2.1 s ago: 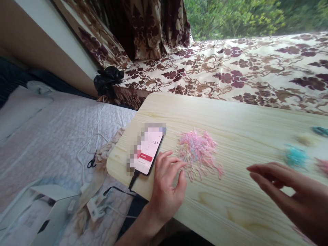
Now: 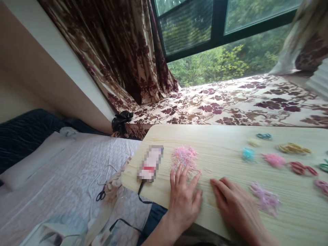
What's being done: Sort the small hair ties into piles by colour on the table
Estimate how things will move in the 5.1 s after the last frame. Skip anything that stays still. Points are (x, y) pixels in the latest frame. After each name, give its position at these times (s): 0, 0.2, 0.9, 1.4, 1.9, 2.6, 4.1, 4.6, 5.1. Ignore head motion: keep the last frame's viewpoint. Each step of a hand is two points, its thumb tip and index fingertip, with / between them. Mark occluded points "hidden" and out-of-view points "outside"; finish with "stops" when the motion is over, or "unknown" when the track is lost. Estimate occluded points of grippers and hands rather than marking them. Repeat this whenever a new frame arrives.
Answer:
small pink hair tie: (208, 171) (208, 171) (208, 171) (204, 183) (205, 182) (205, 182) (234, 198) (283, 167) (289, 163)
left hand: (196, 190)/(200, 174) (191, 187)/(195, 175) (185, 184)/(190, 175) (184, 184)/(189, 176) (181, 184)/(184, 172) (182, 184)/(185, 172) (183, 185)/(186, 173) (183, 185)/(185, 176) (183, 184)/(185, 176)
right hand: (214, 184)/(210, 182) (216, 182)/(210, 174) (213, 184)/(209, 182) (214, 187)/(207, 182) (212, 188)/(209, 184) (213, 186)/(211, 184) (239, 200)/(235, 199) (286, 164)/(288, 170) (294, 161)/(291, 166)

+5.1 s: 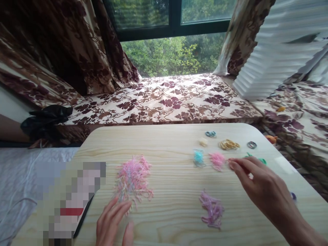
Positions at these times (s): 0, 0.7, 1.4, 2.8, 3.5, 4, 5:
left hand: (127, 217)/(130, 204) (127, 221)/(131, 209) (125, 223)/(130, 211) (122, 225)/(128, 212) (115, 223)/(120, 206) (113, 214)/(116, 198) (110, 216)/(114, 198)
right hand: (231, 162)/(229, 164) (210, 205)/(208, 188) outside/(225, 217) (171, 228)/(165, 222) (151, 212)/(149, 202) (147, 209)/(142, 198) unknown

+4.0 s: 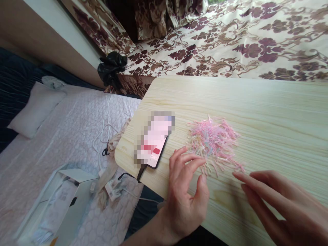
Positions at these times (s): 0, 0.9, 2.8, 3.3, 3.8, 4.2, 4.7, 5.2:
small pale yellow hair tie: (212, 171) hidden hidden hidden outside outside hidden hidden
left hand: (198, 175)/(207, 162) (196, 175)/(204, 162) (198, 175)/(207, 163) (196, 175)/(208, 164) (194, 171)/(205, 163) (194, 169)/(203, 163) (194, 170)/(204, 164) (199, 174)/(209, 164)

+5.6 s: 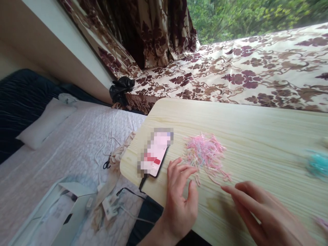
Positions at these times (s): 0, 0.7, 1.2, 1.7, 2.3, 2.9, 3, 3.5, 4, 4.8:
small pale yellow hair tie: hidden hidden hidden hidden (210, 178) (220, 179) (225, 180) (234, 178) (235, 178) (246, 172)
right hand: (234, 200)/(224, 191) (240, 190)/(230, 178) (232, 180)/(220, 168) (225, 184)/(215, 178) (213, 178)/(217, 182) (221, 180)/(223, 183) (225, 183)/(227, 183) (252, 195)/(254, 190) (243, 183)/(238, 177) (246, 172)/(249, 179)

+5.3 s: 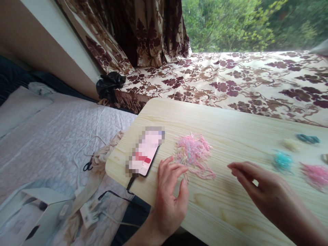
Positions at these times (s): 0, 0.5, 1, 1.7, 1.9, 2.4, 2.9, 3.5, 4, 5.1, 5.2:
small pale yellow hair tie: (230, 170) (226, 172) (222, 173) (234, 174) (237, 173) (236, 183) (231, 177) (221, 173) (238, 178) (326, 164) (325, 152)
left hand: (181, 179)/(189, 170) (181, 179)/(189, 169) (181, 180)/(190, 171) (181, 179)/(191, 171) (181, 180)/(192, 172) (187, 184)/(200, 174) (184, 181)/(196, 173) (182, 178)/(192, 170) stops
right hand: (231, 169)/(227, 170) (225, 171)/(220, 167) (229, 171)/(220, 165) (237, 174)/(230, 167) (238, 176)/(232, 169) (241, 181)/(232, 173) (234, 174)/(226, 174) (233, 176)/(223, 170) (256, 187)/(248, 180) (327, 160)/(324, 168) outside/(326, 157)

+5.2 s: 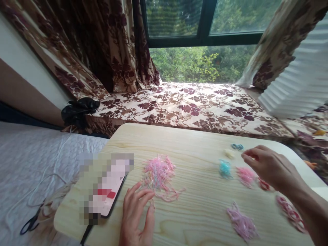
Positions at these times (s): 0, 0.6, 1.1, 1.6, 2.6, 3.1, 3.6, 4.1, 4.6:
small lilac-pink hair tie: (181, 191) (181, 191) (181, 191) (181, 191) (181, 191) (182, 193) (187, 196) (218, 209) (254, 226)
left hand: (147, 206)/(154, 195) (146, 206)/(153, 194) (143, 205)/(150, 193) (140, 208)/(147, 195) (141, 208)/(149, 195) (141, 207)/(148, 196) (140, 208)/(148, 197) (143, 208)/(150, 197) (144, 207)/(150, 198)
right hand: (243, 154)/(244, 160) (241, 152)/(241, 157) (185, 197)/(185, 198) (179, 216)/(173, 202) (190, 208)/(182, 190) (188, 203)/(187, 197) (189, 195)/(191, 204) unknown

